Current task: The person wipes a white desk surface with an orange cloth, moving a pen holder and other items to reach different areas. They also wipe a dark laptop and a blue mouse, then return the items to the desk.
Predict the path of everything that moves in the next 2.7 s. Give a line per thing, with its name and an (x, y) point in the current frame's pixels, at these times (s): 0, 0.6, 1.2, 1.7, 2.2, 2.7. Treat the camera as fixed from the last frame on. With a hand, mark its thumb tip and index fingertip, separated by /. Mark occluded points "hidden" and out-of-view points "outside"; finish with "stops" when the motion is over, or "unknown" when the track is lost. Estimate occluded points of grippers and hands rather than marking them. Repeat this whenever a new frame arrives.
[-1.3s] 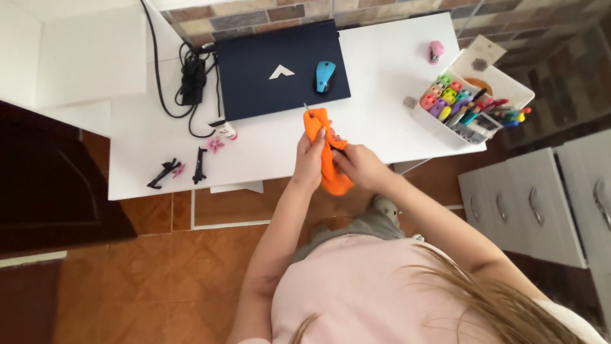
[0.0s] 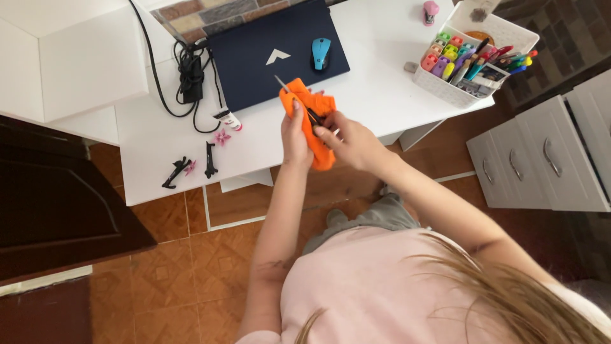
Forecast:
black-handled scissors: (305, 108) (313, 105) (313, 120) (315, 124) (308, 111) (310, 107)
left hand: (298, 95)/(308, 91) (296, 97)/(308, 86) (295, 102)/(304, 92) (297, 100)/(303, 95) (287, 95)/(296, 85) (285, 101)/(297, 91)
right hand: (317, 129)/(326, 125) (333, 122)/(348, 99) (327, 142)/(335, 124) (334, 130)/(331, 129) (319, 135)/(326, 114) (331, 121)/(329, 108)

